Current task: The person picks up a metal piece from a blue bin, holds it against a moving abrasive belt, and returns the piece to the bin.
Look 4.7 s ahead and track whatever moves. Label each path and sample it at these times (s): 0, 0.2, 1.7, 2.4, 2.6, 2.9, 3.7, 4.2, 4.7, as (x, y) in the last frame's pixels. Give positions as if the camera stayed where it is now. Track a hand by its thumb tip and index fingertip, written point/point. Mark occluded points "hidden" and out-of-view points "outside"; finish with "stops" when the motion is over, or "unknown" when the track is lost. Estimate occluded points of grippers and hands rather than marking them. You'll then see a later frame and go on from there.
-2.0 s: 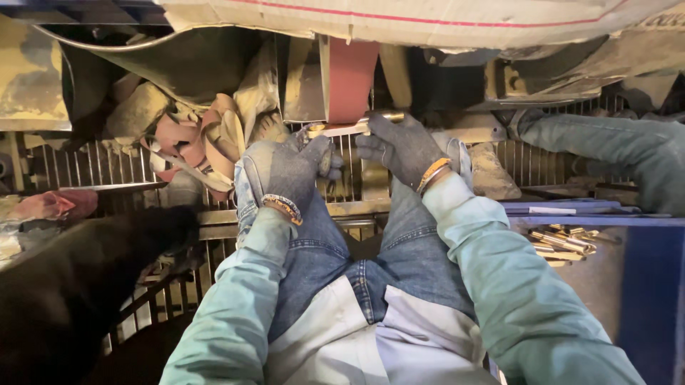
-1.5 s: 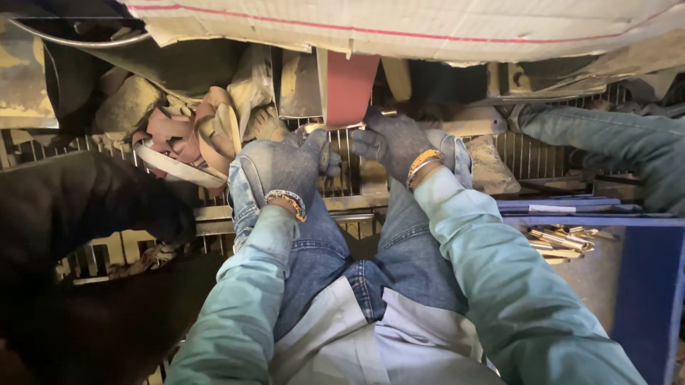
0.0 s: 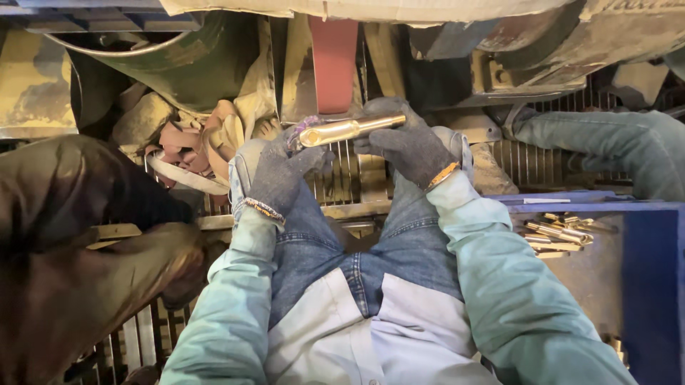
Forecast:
brass metal piece: (351, 129) (345, 120) (354, 126) (332, 111) (331, 109) (333, 113) (363, 119) (382, 140) (411, 211)
left hand: (316, 156)/(309, 127) (317, 145)/(318, 122) (322, 153)/(323, 126) (316, 127)/(323, 134) (319, 134)/(324, 133) (324, 125)/(330, 132) (342, 128)/(349, 137) (343, 129)/(350, 133) (350, 175)/(361, 163)
right hand: (368, 145)/(367, 122) (370, 126)/(363, 108) (365, 149)/(365, 145) (364, 123)/(352, 114) (371, 133)/(366, 121) (370, 133)/(366, 123) (396, 126)/(387, 119) (398, 131)/(394, 119) (374, 212)/(382, 193)

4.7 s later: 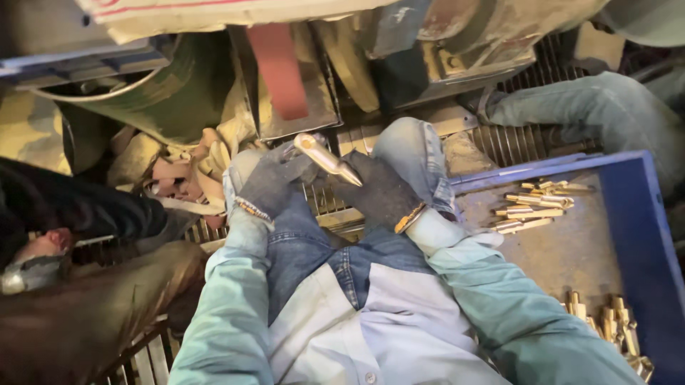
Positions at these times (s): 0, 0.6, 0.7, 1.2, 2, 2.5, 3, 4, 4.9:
brass metal piece: (327, 159) (520, 185) (524, 193) (553, 179) stops
brass metal piece: hidden hidden hidden hidden (495, 278) (529, 231) (401, 218) (299, 126) (299, 128)
left hand: (309, 161)/(319, 149) (313, 154)/(316, 157) (311, 155)/(312, 159) (310, 154)/(308, 153) (243, 164)/(251, 166) (270, 162)/(277, 165) (374, 173)/(377, 173) (278, 133)/(286, 138) (272, 132)/(280, 136)
right hand: (332, 189)/(340, 173) (502, 176)/(491, 173) (512, 181)/(503, 180) (551, 190)/(556, 182) (489, 272)/(494, 265) (528, 217)/(528, 202) (433, 195)/(426, 175) (327, 117)/(332, 127) (328, 150)/(319, 119)

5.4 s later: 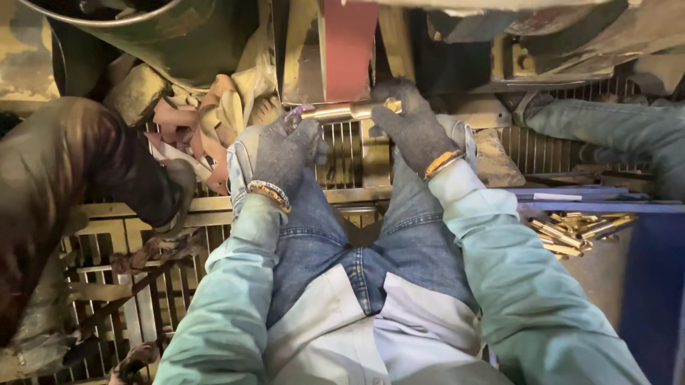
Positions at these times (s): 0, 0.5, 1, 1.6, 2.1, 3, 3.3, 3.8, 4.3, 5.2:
brass metal piece: (349, 111) (346, 112) (359, 109) (348, 114) (353, 109) (415, 163) (386, 209) (363, 124) (348, 101) (353, 95)
left hand: (312, 122)/(316, 112) (311, 113)/(318, 117) (327, 142)/(329, 137) (341, 140)/(340, 154) (339, 141)/(340, 148) (387, 239)/(391, 235) (336, 174)/(343, 163) (329, 138)/(337, 128) (322, 111)/(323, 103) (322, 113)/(323, 96)
right hand: (377, 112)/(379, 96) (373, 118)/(364, 116) (390, 98)/(384, 90) (371, 73)/(365, 60) (375, 72)/(365, 68) (434, 150)/(391, 149) (386, 214)/(354, 190) (386, 128)/(381, 109) (376, 92)/(371, 93) (376, 97)/(373, 81)

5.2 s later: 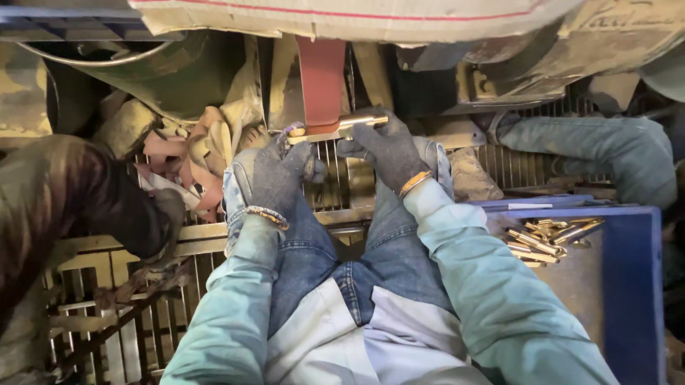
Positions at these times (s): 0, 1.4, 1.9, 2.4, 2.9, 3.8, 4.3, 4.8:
brass metal piece: (336, 128) (342, 144) (332, 135) (342, 136) (355, 138) (409, 215) (536, 250) (536, 251)
left hand: (308, 146)/(309, 130) (313, 164)/(312, 135) (310, 143)/(316, 144) (320, 140)/(325, 147) (331, 140)/(334, 155) (340, 177)/(346, 178) (347, 183)/(344, 173) (344, 186)/(342, 176)
right hand: (358, 129)/(354, 115) (358, 160)/(358, 134) (360, 133)/(350, 131) (369, 130)/(361, 128) (384, 132)/(374, 129) (436, 241)/(410, 222) (563, 232)/(555, 227) (549, 279)/(553, 266)

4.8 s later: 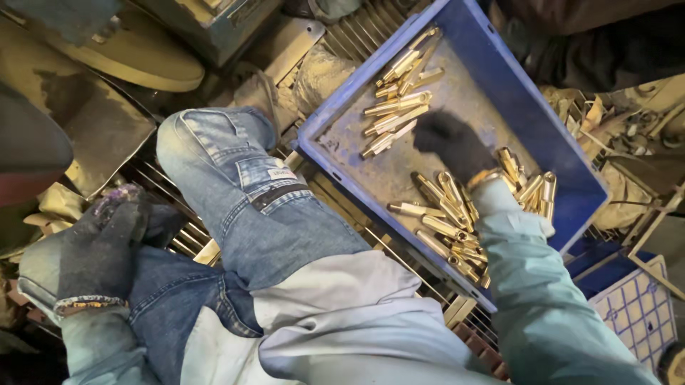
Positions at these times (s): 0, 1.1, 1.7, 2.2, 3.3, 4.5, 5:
brass metal piece: hidden (185, 205) (106, 169) (114, 172) (89, 175) (91, 169) (110, 173)
left hand: (131, 206)/(134, 193) (102, 212)/(126, 193) (75, 212)/(92, 201) (93, 194)/(109, 188) (50, 213)/(67, 202) (103, 210)/(116, 205) (112, 206)/(133, 211)
right hand: (418, 139)/(417, 123) (191, 198)/(159, 177) (133, 155)/(127, 132) (130, 149)/(142, 153) (104, 143)/(115, 139) (73, 130)/(74, 130) (103, 124)/(100, 113)

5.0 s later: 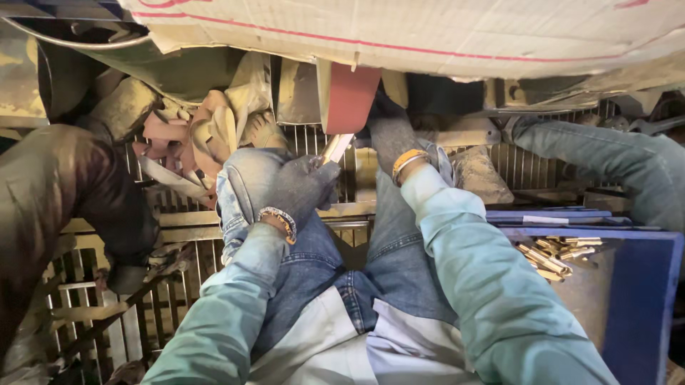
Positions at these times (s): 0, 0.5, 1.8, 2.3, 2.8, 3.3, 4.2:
brass metal piece: (342, 141) (358, 135) (358, 151) (345, 132) (348, 131) (353, 143) (344, 132)
left hand: (335, 166)/(336, 177) (338, 170)/(336, 161) (321, 168)/(327, 162) (323, 139)/(326, 139) (318, 138)/(319, 138) (322, 161)/(322, 134) (324, 137)/(328, 140)
right hand: (367, 109)/(363, 97) (382, 109)/(374, 105) (382, 156)/(374, 138) (374, 122)/(370, 117) (374, 120)/(374, 114) (383, 148)/(381, 123) (372, 146)/(356, 125)

